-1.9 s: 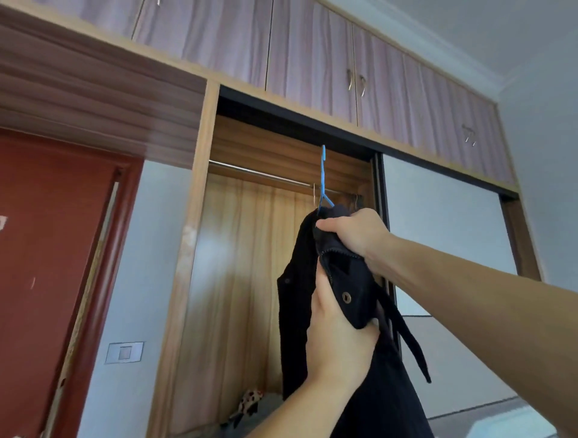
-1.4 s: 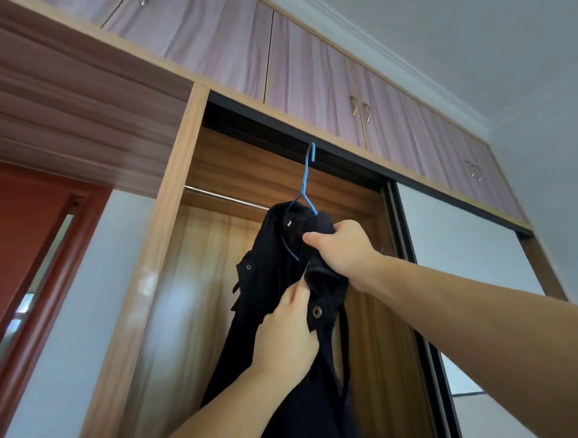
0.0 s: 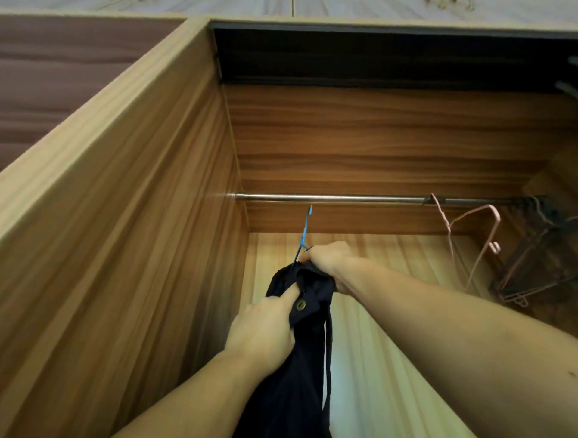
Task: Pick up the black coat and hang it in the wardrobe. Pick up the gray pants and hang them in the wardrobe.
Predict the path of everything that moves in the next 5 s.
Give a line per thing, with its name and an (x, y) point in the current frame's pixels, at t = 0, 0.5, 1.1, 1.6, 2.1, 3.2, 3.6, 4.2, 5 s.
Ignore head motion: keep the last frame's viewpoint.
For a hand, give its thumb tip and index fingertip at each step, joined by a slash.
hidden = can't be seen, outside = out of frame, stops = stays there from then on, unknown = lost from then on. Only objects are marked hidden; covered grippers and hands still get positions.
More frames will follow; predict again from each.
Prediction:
black coat: (289, 370) (287, 346) (301, 298) (312, 330) (307, 365) outside hidden hidden hidden
blue hanger: (303, 245) (293, 237) (279, 215) (285, 229) (279, 232) hidden hidden hidden hidden
left hand: (287, 314)/(306, 278) (294, 279)/(306, 262) (291, 243)/(300, 230) (322, 281)/(328, 262) (298, 289)/(296, 259) unknown
right hand: (297, 262)/(303, 262) (297, 244)/(295, 253) (299, 207)/(299, 214) (310, 234)/(311, 240) (300, 236)/(305, 245) unknown

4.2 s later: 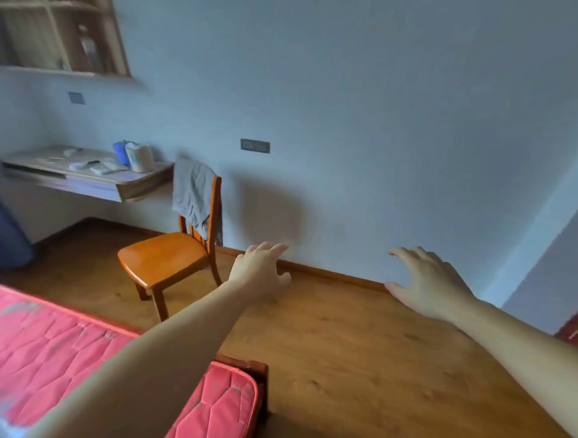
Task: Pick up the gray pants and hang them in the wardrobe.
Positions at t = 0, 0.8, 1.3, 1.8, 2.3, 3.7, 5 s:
gray pants: (194, 194) (194, 194) (194, 194) (194, 194) (194, 194) (202, 171) (245, 205)
left hand: (289, 270)/(288, 240) (268, 230)/(257, 214) (254, 199)/(243, 191) (233, 163)/(224, 157) (197, 166)/(187, 163) (195, 146)/(193, 145) (282, 177)/(274, 175)
right hand: (384, 276)/(387, 247) (315, 214)/(309, 199) (289, 182)/(283, 170) (259, 151)/(254, 142) (217, 150)/(211, 144) (181, 132)/(193, 133) (231, 141)/(230, 137)

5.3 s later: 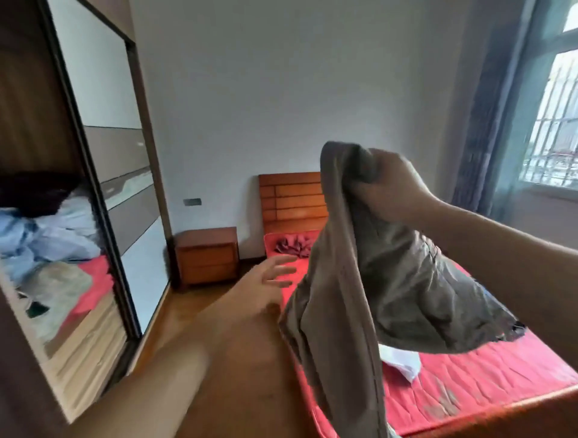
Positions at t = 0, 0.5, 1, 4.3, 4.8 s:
gray pants: (370, 284) (207, 262) (132, 210) outside outside
left hand: (294, 293)/(296, 263) (163, 186)/(166, 183) (105, 153)/(110, 153) outside outside
right hand: (346, 186)/(353, 184) (179, 214)/(186, 191) (135, 170)/(127, 181) (11, 83)/(11, 85) outside

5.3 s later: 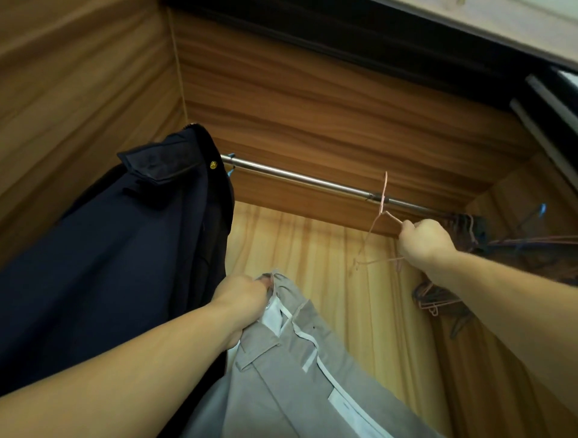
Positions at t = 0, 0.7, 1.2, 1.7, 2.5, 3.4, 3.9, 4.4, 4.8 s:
gray pants: (289, 379) outside hidden hidden hidden hidden hidden hidden hidden
pink hanger: (387, 237) (481, 399) hidden hidden hidden hidden hidden hidden hidden
left hand: (270, 271)/(264, 298) (333, 318)/(315, 338) outside unknown
right hand: (408, 222)/(402, 238) (443, 348)/(467, 390) unknown

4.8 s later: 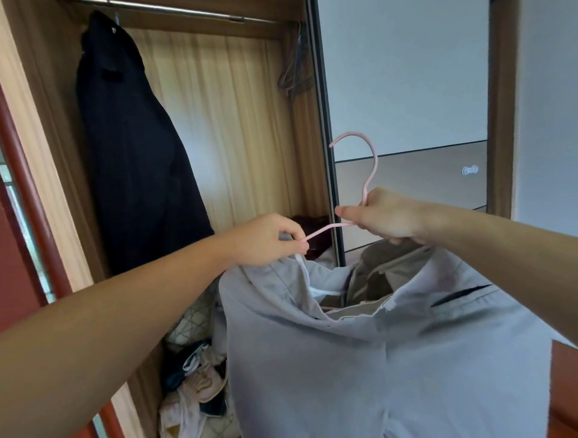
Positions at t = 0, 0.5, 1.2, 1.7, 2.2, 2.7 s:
gray pants: (384, 352) (347, 282) (288, 174) (207, 86) (250, 102) (235, 121)
pink hanger: (348, 226) (342, 163) (249, 72) outside outside (233, 41)
left hand: (311, 244)/(310, 253) (288, 168)/(292, 179) (251, 92)/(253, 80) (256, 99)/(208, 51) (241, 155)/(235, 139) (195, 135)/(200, 135)
right hand: (332, 208)/(362, 228) (429, 222)/(423, 195) (291, 88)/(296, 111) (222, 3)/(235, 10) (264, 17)/(273, 25) (258, 64)/(265, 67)

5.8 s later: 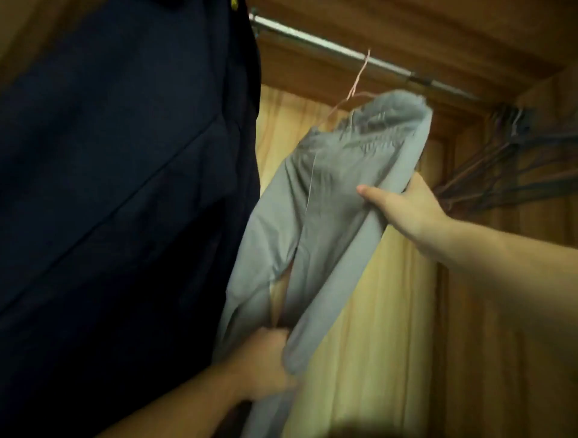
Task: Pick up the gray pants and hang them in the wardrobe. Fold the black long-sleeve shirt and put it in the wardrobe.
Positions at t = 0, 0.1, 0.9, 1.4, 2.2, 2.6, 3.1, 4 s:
gray pants: hidden hidden (271, 385) (328, 399) outside hidden hidden hidden

